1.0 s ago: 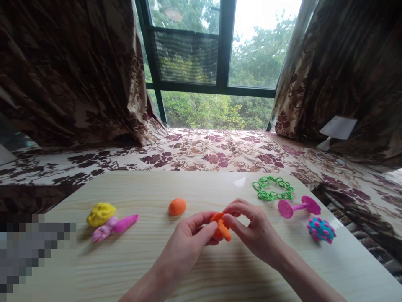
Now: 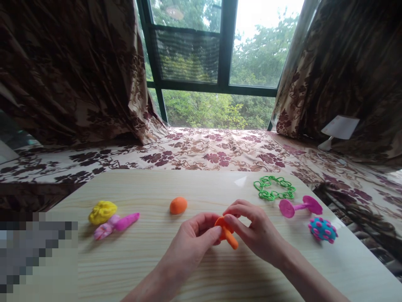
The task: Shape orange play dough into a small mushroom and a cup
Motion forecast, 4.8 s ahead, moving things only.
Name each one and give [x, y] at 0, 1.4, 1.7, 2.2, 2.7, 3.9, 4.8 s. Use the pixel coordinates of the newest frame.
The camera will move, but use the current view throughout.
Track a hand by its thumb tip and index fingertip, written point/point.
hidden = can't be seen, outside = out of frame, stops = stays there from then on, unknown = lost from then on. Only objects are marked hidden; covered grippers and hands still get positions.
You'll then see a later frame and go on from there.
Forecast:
left hand: [225, 224]/[229, 222] [223, 223]/[229, 217] [227, 224]/[232, 222] [225, 223]/[228, 222] [220, 223]/[228, 214] stops
right hand: [230, 218]/[225, 224] [231, 216]/[225, 216] [228, 222]/[224, 225] [228, 222]/[223, 225] [228, 218]/[224, 218] [230, 215]/[225, 218] [227, 221]/[223, 223]

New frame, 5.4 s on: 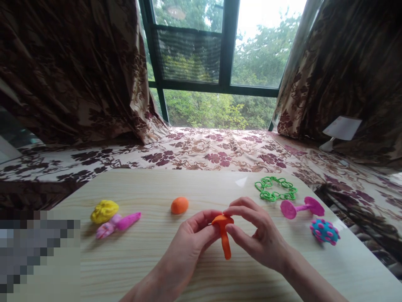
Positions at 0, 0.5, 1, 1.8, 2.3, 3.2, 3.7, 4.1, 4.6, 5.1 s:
orange play dough mushroom: [224, 232] [224, 229] [223, 222] [225, 227] [226, 228] [223, 224] [225, 227] [226, 231] [225, 228] [224, 225]
right hand: [231, 225]/[225, 217] [235, 218]/[225, 211] [236, 216]/[229, 211] [234, 216]/[228, 214] [233, 217]/[225, 216] [231, 218]/[227, 224] [234, 215]/[226, 219] [230, 221]/[224, 224] [232, 217]/[227, 223] [235, 211]/[230, 219]

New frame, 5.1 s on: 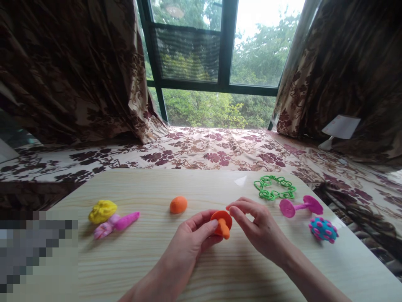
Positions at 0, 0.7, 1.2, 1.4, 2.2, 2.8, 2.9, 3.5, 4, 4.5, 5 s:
orange play dough mushroom: [222, 224] [222, 227] [224, 228] [225, 229] [217, 224] [220, 225] [221, 225] [223, 224] [226, 229] [181, 262] [81, 282]
left hand: [218, 220]/[224, 214] [219, 222]/[226, 216] [220, 223]/[227, 215] [222, 224]/[227, 215] [214, 216]/[221, 212] [218, 226]/[225, 221] [219, 226]/[226, 222] [221, 228]/[226, 228] [217, 228]/[217, 214] [168, 265]/[187, 249] [81, 294]/[86, 268]
right hand: [234, 210]/[229, 218] [229, 218]/[225, 223] [232, 215]/[225, 214] [231, 215]/[225, 223] [229, 224]/[222, 217] [223, 227]/[217, 226] [224, 228]/[218, 225] [227, 228]/[222, 229] [259, 223]/[249, 217] [252, 241]/[243, 231] [96, 276]/[92, 286]

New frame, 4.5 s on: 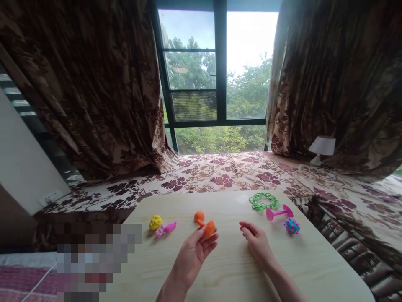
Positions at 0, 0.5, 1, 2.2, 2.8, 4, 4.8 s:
orange play dough mushroom: [209, 230] [167, 245] [175, 236] [176, 234] [178, 230] [175, 221] [169, 226]
left hand: [205, 228]/[210, 226] [169, 249]/[166, 242] [164, 242]/[171, 240] [175, 242]/[180, 239] [180, 240]/[185, 234] [177, 231]/[182, 218] [177, 233]/[184, 222]
right hand: [241, 227]/[237, 224] [175, 240]/[172, 246] [184, 231]/[179, 230] [182, 239]/[180, 247] [187, 239]/[183, 233] [181, 242]/[180, 220] [178, 248]/[172, 227]

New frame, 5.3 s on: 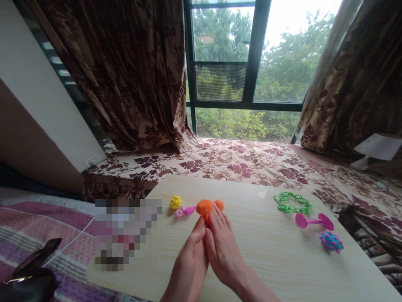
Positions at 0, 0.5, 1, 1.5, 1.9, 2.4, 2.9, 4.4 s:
orange play dough mushroom: [205, 209] [194, 217] [197, 221] [208, 223] [205, 231] [206, 235] [206, 238] [208, 239]
left hand: [200, 225]/[207, 210] [202, 225]/[205, 209] [203, 229]/[206, 222] [193, 234]/[195, 223] [201, 238]/[197, 225] [201, 238]/[199, 229] [202, 238]/[204, 229] [205, 243]/[201, 232]
right hand: [205, 236]/[204, 212] [203, 240]/[201, 213] [219, 233]/[215, 216] [223, 230]/[217, 224] [217, 241]/[211, 232] [213, 245]/[209, 238] [213, 244]/[207, 239] [220, 248]/[216, 235]

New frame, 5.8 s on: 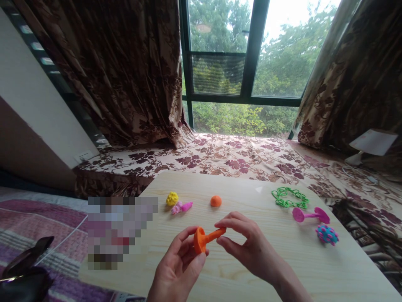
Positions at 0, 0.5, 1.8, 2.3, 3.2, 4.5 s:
orange play dough mushroom: [206, 238] [205, 241] [202, 240] [197, 243] [202, 261] [199, 258]
left hand: [206, 248]/[197, 228] [206, 253]/[196, 230] [194, 245]/[193, 229] [192, 248]/[195, 231] [191, 250]/[206, 252] [192, 264]/[199, 242]
right hand: [221, 241]/[216, 230] [223, 245]/[216, 235] [214, 244]/[205, 239] [204, 248]/[198, 241] [204, 245]/[200, 252] [206, 242]/[202, 243]

